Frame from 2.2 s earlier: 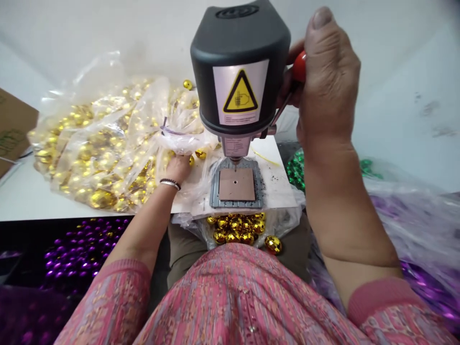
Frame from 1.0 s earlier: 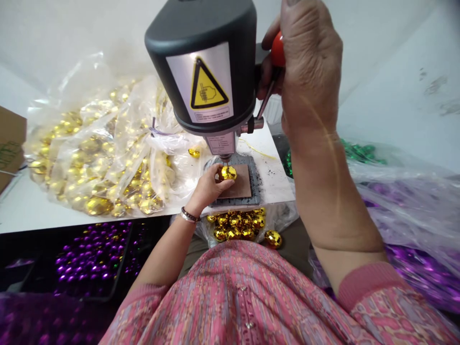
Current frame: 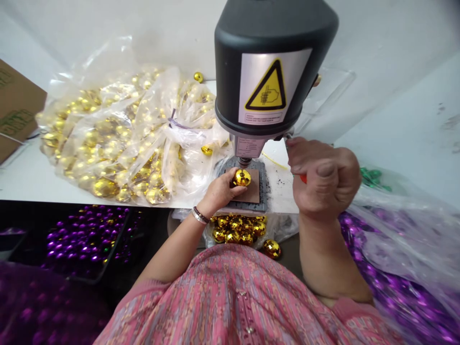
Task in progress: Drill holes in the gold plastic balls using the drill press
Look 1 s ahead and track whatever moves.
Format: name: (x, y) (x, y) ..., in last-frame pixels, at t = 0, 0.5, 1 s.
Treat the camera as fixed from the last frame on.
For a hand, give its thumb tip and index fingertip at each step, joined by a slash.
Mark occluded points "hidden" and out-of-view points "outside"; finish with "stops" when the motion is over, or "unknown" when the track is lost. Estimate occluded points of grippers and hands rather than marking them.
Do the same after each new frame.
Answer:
drill press lever with red knob: (305, 175) (295, 184) (311, 175)
right hand: (320, 165)/(298, 175) (308, 182)/(290, 183) (341, 152)/(303, 163)

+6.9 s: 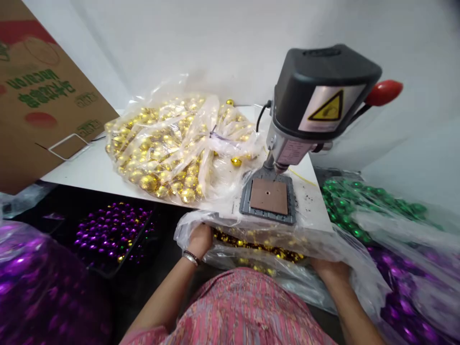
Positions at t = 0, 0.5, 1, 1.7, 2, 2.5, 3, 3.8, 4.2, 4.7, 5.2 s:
drill press lever with red knob: (384, 93) (384, 93) (384, 93) (384, 93) (384, 93) (384, 93) (384, 93) (384, 93) (384, 93) (384, 93) (379, 116)
gold plastic ball: (236, 162) (236, 162) (236, 162) (236, 157) (234, 162) (259, 181) (263, 184) (271, 183) stops
right hand: (301, 237)/(305, 230) (279, 297)/(279, 288) (267, 237)/(268, 229) (262, 270)/(262, 270) (262, 268)/(262, 268) (263, 268)/(265, 267) (267, 267)/(266, 266) (268, 267)/(267, 263) (288, 264)/(279, 263) outside/(421, 53) (402, 65)/(369, 111)

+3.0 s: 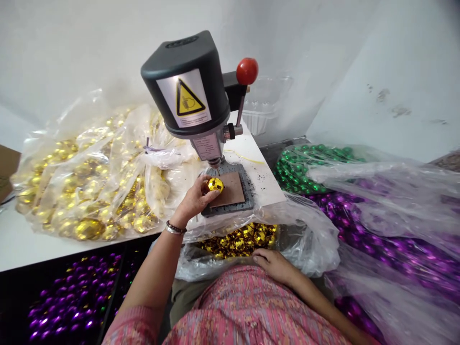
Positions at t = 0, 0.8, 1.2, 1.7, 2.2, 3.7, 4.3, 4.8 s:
drill press lever with red knob: (247, 71) (247, 71) (247, 71) (247, 71) (252, 102) (257, 173) (250, 121) (252, 129)
gold plastic ball: (215, 186) (222, 182) (223, 183) (223, 183) (224, 184) (224, 184) (223, 188) (227, 234)
left hand: (219, 191)/(213, 179) (226, 188)/(222, 175) (228, 190)/(223, 173) (229, 191)/(224, 174) (230, 192)/(225, 175) (229, 191)/(224, 173) (228, 199)/(225, 177) (234, 242)/(235, 212)
right hand: (250, 260)/(251, 259) (252, 260)/(252, 256) (262, 251)/(257, 253) (286, 2)/(265, 41) (234, 56)/(246, 99) (246, 168)/(245, 171) (230, 79)/(254, 113) (242, 96)/(254, 123)

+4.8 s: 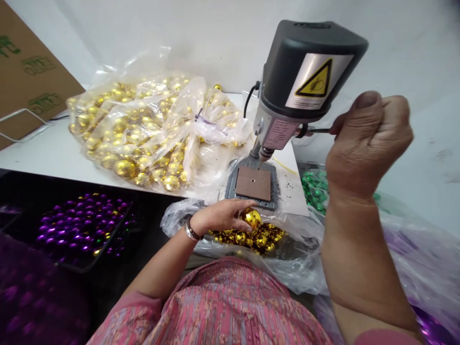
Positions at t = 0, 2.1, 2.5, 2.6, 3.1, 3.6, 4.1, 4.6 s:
drill press lever with red knob: (349, 128) (339, 147) (339, 149) (337, 150) (336, 152) (336, 151) (336, 151) (352, 133)
large tied bag of gold balls: (155, 134) (163, 117) (165, 125) stops
left hand: (251, 229)/(258, 205) (135, 125)/(150, 124) (166, 158)/(167, 156) (159, 157)/(161, 155) (144, 170)/(137, 164) (183, 160)/(174, 149) (200, 157)/(205, 149) (215, 171)/(213, 149)
right hand: (381, 90)/(348, 124) (352, 129)/(332, 140) (349, 135)/(329, 141) (346, 136)/(327, 141) (346, 137)/(325, 141) (345, 139)/(325, 143) (341, 143)/(324, 144) (375, 103)/(338, 127)

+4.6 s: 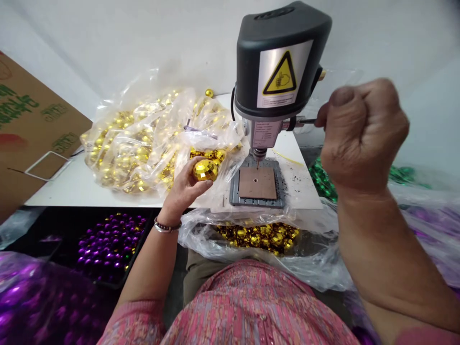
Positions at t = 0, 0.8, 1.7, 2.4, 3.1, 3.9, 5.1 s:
drill press lever with red knob: (338, 121) (336, 37) (340, 45) (331, 146) (325, 162) (337, 110) (333, 122)
gold plastic ball: (203, 171) (241, 177) (253, 176) (256, 177) (257, 176) (257, 179) (262, 253)
left hand: (212, 180)/(207, 158) (247, 175)/(244, 175) (259, 184)/(255, 167) (260, 184)/(255, 166) (260, 186)/(255, 166) (260, 189)/(257, 171) (214, 178)/(208, 176)
right hand: (349, 87)/(322, 116) outside/(323, 37) outside/(324, 16) (323, 123)/(322, 149) (314, 149)/(306, 155) (361, 58)/(340, 105) (359, 83)/(340, 113)

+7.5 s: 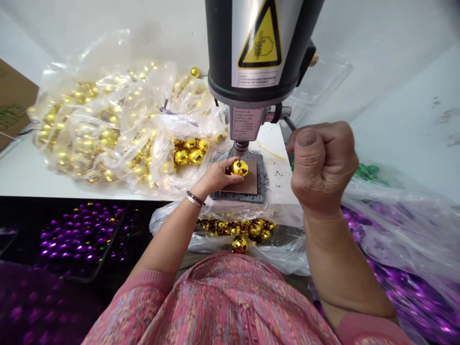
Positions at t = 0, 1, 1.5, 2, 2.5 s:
drill press lever with red knob: (308, 153) (300, 150) (333, 34) hidden hidden
gold plastic ball: (239, 169) (240, 170) (230, 186) (215, 226) hidden
left hand: (242, 178)/(240, 159) (242, 179)/(241, 161) (231, 198)/(230, 175) (213, 235)/(214, 217) (223, 247)/(226, 241)
right hand: (301, 137)/(289, 149) (318, 133)/(300, 142) outside/(336, 15) (266, 199)/(259, 198) (239, 255)/(234, 238)

